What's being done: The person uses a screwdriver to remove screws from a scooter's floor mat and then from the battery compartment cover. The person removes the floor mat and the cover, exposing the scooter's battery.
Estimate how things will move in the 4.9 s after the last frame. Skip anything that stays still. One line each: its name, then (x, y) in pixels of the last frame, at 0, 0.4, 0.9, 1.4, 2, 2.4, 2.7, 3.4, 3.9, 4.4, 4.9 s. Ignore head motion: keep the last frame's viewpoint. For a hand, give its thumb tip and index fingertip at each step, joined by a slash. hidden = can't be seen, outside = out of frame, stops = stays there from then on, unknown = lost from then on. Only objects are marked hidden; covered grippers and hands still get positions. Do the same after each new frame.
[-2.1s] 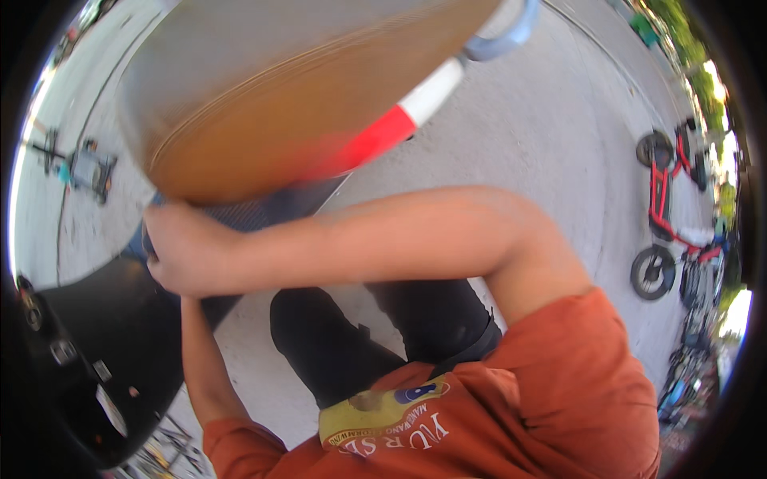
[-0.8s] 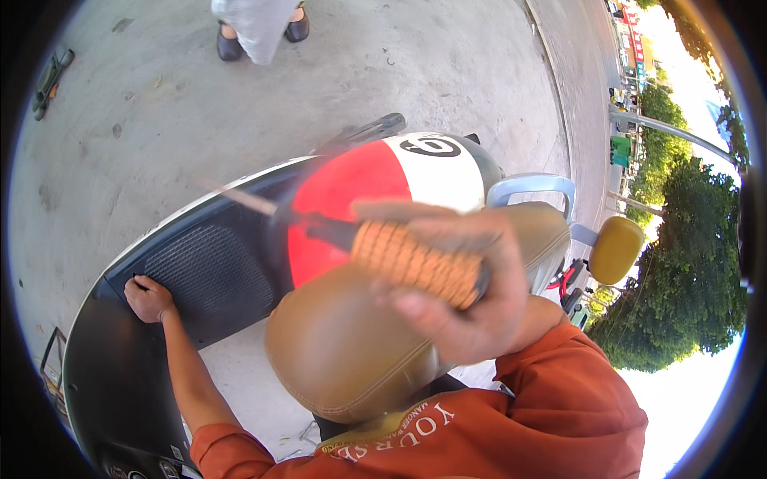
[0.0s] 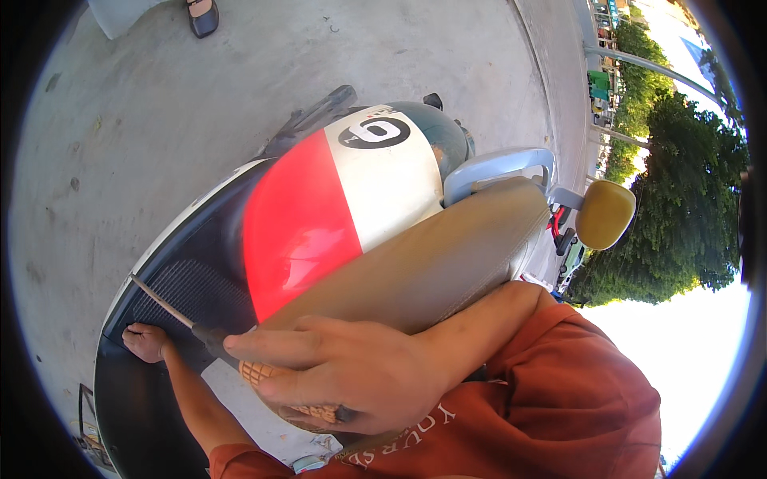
orange-handled screwdriver: (240, 354) (237, 352) (225, 295) (164, 346) (141, 352) (129, 352) (121, 351) (129, 361) (120, 363) (122, 369) (129, 385)
small dark screw: hidden hidden hidden hidden (137, 299) (131, 295) (127, 291) (122, 290) (114, 293) (115, 295) (118, 308)
left hand: (128, 324)/(130, 328) (133, 325)/(134, 329) (133, 318)/(137, 326) (144, 304)/(155, 320) (147, 307)/(161, 310) (142, 297)/(150, 293) (138, 307)/(154, 311) (136, 310)/(148, 311) (138, 314)/(135, 312) stops
right hand: (298, 407)/(262, 384) (294, 397)/(260, 371) (255, 342)/(244, 292) (185, 356)/(167, 334) (152, 359)/(141, 344) (130, 373)/(115, 357) (102, 353)/(102, 339) (126, 368)/(117, 363) (120, 366)/(109, 353) (125, 378)/(107, 364) (129, 389)/(114, 394)

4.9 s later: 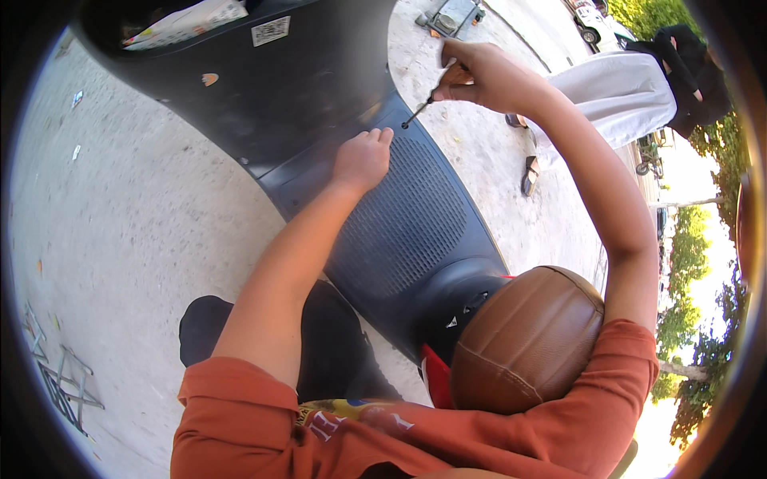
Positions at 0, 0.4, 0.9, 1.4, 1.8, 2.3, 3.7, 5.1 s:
orange-handled screwdriver: (437, 92) (455, 100) (462, 98) (448, 89) (446, 98) (450, 101) (455, 99) (449, 101)
left hand: (385, 145)/(384, 142) (397, 146)/(399, 141) (399, 145)/(401, 135) (385, 140)/(384, 133) (387, 142)/(384, 134) (389, 146)/(385, 137) (403, 127)/(405, 120) (408, 128)/(401, 122)
right hand: (437, 88)/(456, 70) (470, 102)/(467, 77) (478, 87)/(484, 76) (459, 80)/(452, 57) (448, 84)/(453, 70) (454, 88)/(465, 76) (456, 92)/(463, 73) (461, 97)/(460, 80)

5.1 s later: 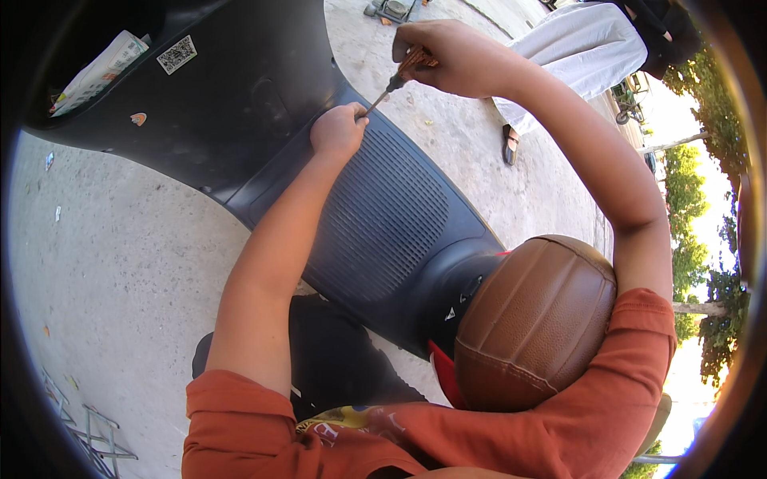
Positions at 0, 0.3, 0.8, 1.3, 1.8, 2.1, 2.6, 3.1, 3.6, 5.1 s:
orange-handled screwdriver: (397, 80) (393, 72) (407, 28) (422, 63) (500, 177) (502, 189) (500, 199) (472, 161) (473, 175) (324, 224)
left hand: (368, 119)/(360, 115) (364, 116)/(356, 112) (351, 116)/(344, 114) (235, 241)/(239, 234) (254, 248)/(264, 243) (263, 255)/(270, 244) (237, 257)/(239, 246) (278, 294)/(266, 284) (276, 284)/(273, 279) (268, 229)/(267, 218)
right hand: (408, 73)/(404, 55) (404, 55)/(397, 40) outside (418, 32)/(411, 14) (458, 168)/(461, 164) (465, 179)/(463, 175) (471, 192)/(462, 190) (474, 175)/(462, 168) (466, 187)/(454, 183) (333, 231)/(348, 213)

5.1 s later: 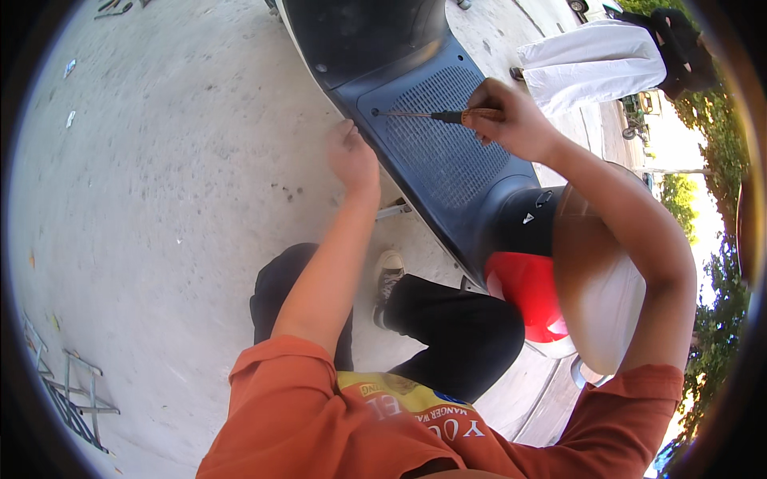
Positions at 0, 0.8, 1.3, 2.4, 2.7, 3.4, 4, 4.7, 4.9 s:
orange-handled screwdriver: (453, 116) (434, 141) (429, 155) (436, 154) (435, 93) (389, 78) (394, 69) (380, 71) (375, 72)
dark blue textured floor cover panel: (441, 141) (441, 141) (443, 131) (446, 133) (441, 139) (460, 138) (459, 135) (453, 140) (451, 138)
left hand: (350, 132)/(349, 122) (364, 127)/(361, 116) (365, 129)/(360, 114) (361, 101)/(360, 104) (361, 94)/(354, 98) (384, 90)/(382, 92) (383, 90)/(375, 91) (350, 93)/(356, 94) (361, 90)/(366, 87)
right hand: (466, 121)/(473, 113) (440, 155)/(431, 148) (428, 168)/(422, 150) (435, 165)/(431, 149) (445, 102)/(428, 86) (411, 78)/(390, 77) (403, 80)/(387, 78) (393, 79)/(380, 79) (384, 69)/(373, 69)

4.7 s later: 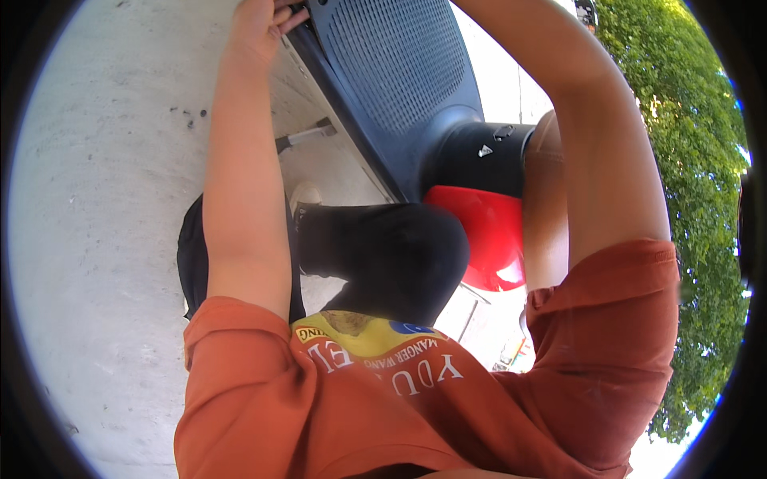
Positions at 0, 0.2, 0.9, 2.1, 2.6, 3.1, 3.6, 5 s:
orange-handled screwdriver: outside outside outside (530, 68) (471, 35) (466, 50) (502, 12) (504, 56)
dark blue textured floor cover panel: (395, 60) (393, 52) (392, 12) (457, 44) (460, 41) (475, 43) (475, 7) (69, 254)
left hand: outside outside outside outside outside outside outside (35, 315)/(45, 347)
right hand: outside outside outside (521, 74)/(509, 71) (466, 39)/(445, 20) (452, 37)/(444, 36) outside (495, 54)/(481, 52)

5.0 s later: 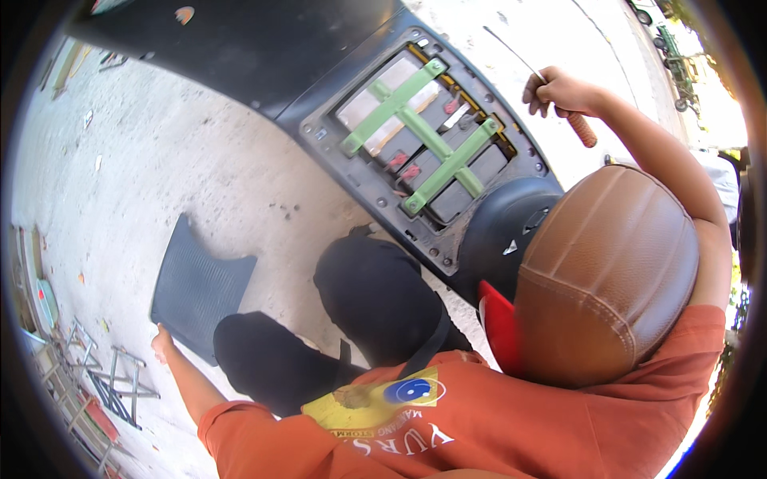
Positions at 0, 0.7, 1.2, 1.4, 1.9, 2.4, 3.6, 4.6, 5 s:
orange-handled screwdriver: (555, 95) (549, 121) (555, 91) (567, 88) (569, 122) (525, 102) (538, 122) (559, 149) (554, 145)
dark blue textured floor cover panel: (198, 291) (224, 238) stops
left hand: (157, 320)/(159, 340) (289, 169)/(285, 165) (354, 106)/(347, 102) (354, 98)/(345, 99) (354, 101)/(346, 103) (350, 104)/(341, 105) (348, 102)/(338, 106) (358, 101)/(346, 104) (351, 102)/(341, 104)
right hand: (543, 97)/(529, 100) (544, 126)/(539, 125) (560, 97)/(550, 98) (575, 99)/(561, 96) (591, 139)/(579, 118) (544, 122)/(533, 99) (563, 137)/(550, 125) (586, 159)/(572, 148) (580, 156)/(570, 149)

